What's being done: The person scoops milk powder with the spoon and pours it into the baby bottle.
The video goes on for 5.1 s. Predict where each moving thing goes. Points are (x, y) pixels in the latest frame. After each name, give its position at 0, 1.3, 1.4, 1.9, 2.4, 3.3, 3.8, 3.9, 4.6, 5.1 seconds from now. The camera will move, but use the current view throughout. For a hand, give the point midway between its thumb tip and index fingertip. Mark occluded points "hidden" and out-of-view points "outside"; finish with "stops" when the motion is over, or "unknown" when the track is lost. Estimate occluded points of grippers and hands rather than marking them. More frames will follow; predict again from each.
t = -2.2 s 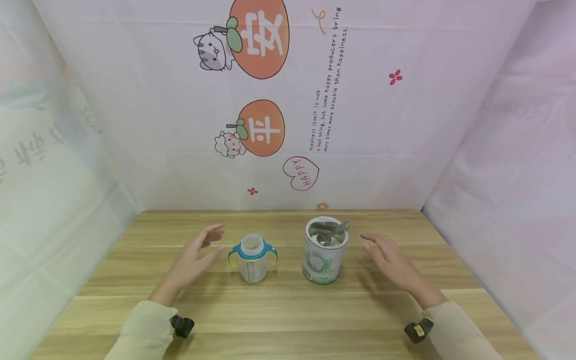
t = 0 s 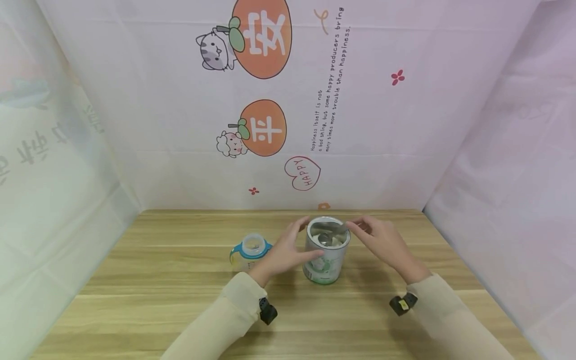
metal measuring spoon: (336, 233) (332, 235) (329, 236) (327, 239) (330, 236) (337, 231) (337, 228) (337, 227) (336, 222) (332, 219)
left hand: (322, 233) (333, 240) (333, 240) (333, 240) (332, 241) (331, 240) (331, 239) (332, 240) (326, 231) (321, 224)
right hand: (354, 224) (346, 235) (344, 236) (341, 239) (344, 232) (358, 227) (358, 223) (359, 222) (358, 218) (355, 215)

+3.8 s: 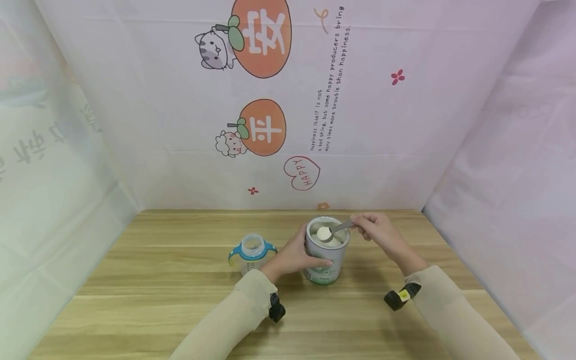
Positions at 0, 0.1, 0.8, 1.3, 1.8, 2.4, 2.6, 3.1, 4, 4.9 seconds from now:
metal measuring spoon: (337, 228) (337, 227) (336, 222) (332, 220) (321, 217) (300, 217) (292, 218) (279, 220) (265, 228) (261, 237)
left hand: (330, 240) (331, 240) (325, 232) (320, 224) (307, 218) (282, 218) (272, 222) (261, 241) (262, 247) (262, 248)
right hand: (358, 224) (358, 223) (358, 218) (355, 216) (343, 213) (322, 211) (312, 211) (298, 213) (285, 222) (274, 233)

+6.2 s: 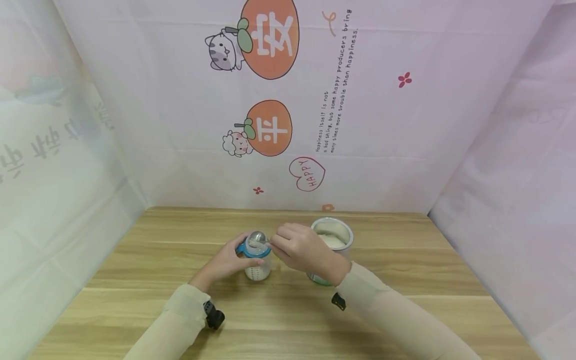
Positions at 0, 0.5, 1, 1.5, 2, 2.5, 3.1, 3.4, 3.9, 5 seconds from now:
metal measuring spoon: (266, 243) (266, 243) (267, 240) (270, 233) (272, 229) (275, 228) (287, 223) (294, 221) (311, 214) (339, 223)
left hand: (266, 245) (265, 246) (266, 246) (266, 246) (267, 247) (268, 247) (274, 237) (279, 232) (287, 226) (322, 230)
right hand: (277, 247) (278, 249) (278, 243) (283, 232) (287, 228) (293, 227) (303, 221) (311, 218) (331, 213) (357, 220)

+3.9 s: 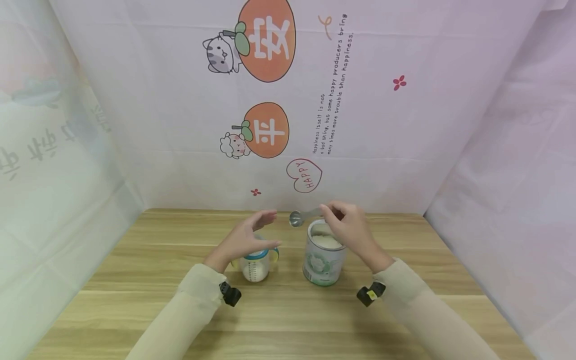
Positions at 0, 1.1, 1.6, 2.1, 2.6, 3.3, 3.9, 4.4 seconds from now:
metal measuring spoon: (308, 215) (335, 224) (337, 230) (336, 232) (333, 233) (323, 237) (325, 238) (333, 233)
left hand: (284, 227) (319, 231) (324, 234) (331, 236) stops
right hand: (327, 214) (353, 221) (352, 228) (348, 229) (345, 231) (332, 236) (336, 237) (350, 229)

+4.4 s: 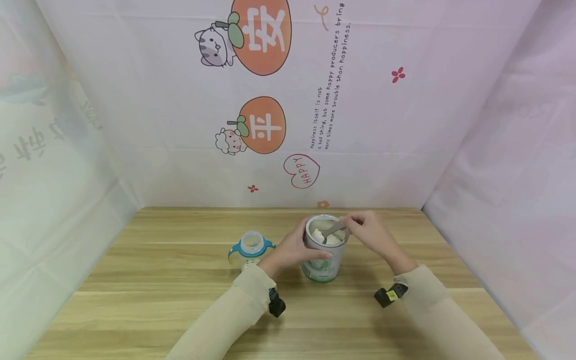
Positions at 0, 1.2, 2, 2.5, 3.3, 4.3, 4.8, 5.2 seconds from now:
metal measuring spoon: (331, 230) (334, 230) (337, 230) (337, 226) (336, 223) (324, 218) (307, 217) (293, 217)
left hand: (331, 234) (332, 235) (332, 234) (331, 234) (329, 231) (315, 224) (298, 221) (283, 222)
right hand: (348, 226) (355, 227) (358, 226) (359, 222) (359, 219) (349, 215) (330, 213) (318, 213)

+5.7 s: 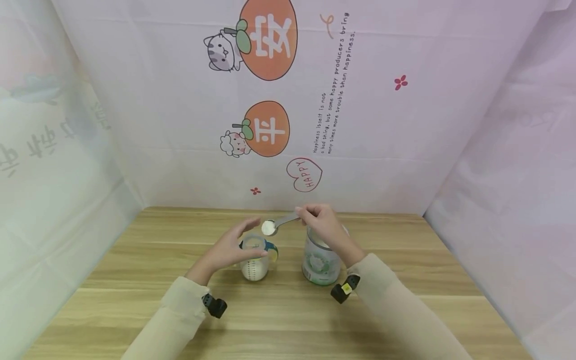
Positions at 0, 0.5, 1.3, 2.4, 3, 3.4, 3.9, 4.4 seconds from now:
metal measuring spoon: (282, 221) (272, 224) (265, 231) (265, 241) stops
left hand: (269, 235) (262, 246) stops
right hand: (304, 216) (294, 220) (280, 228) (275, 242) stops

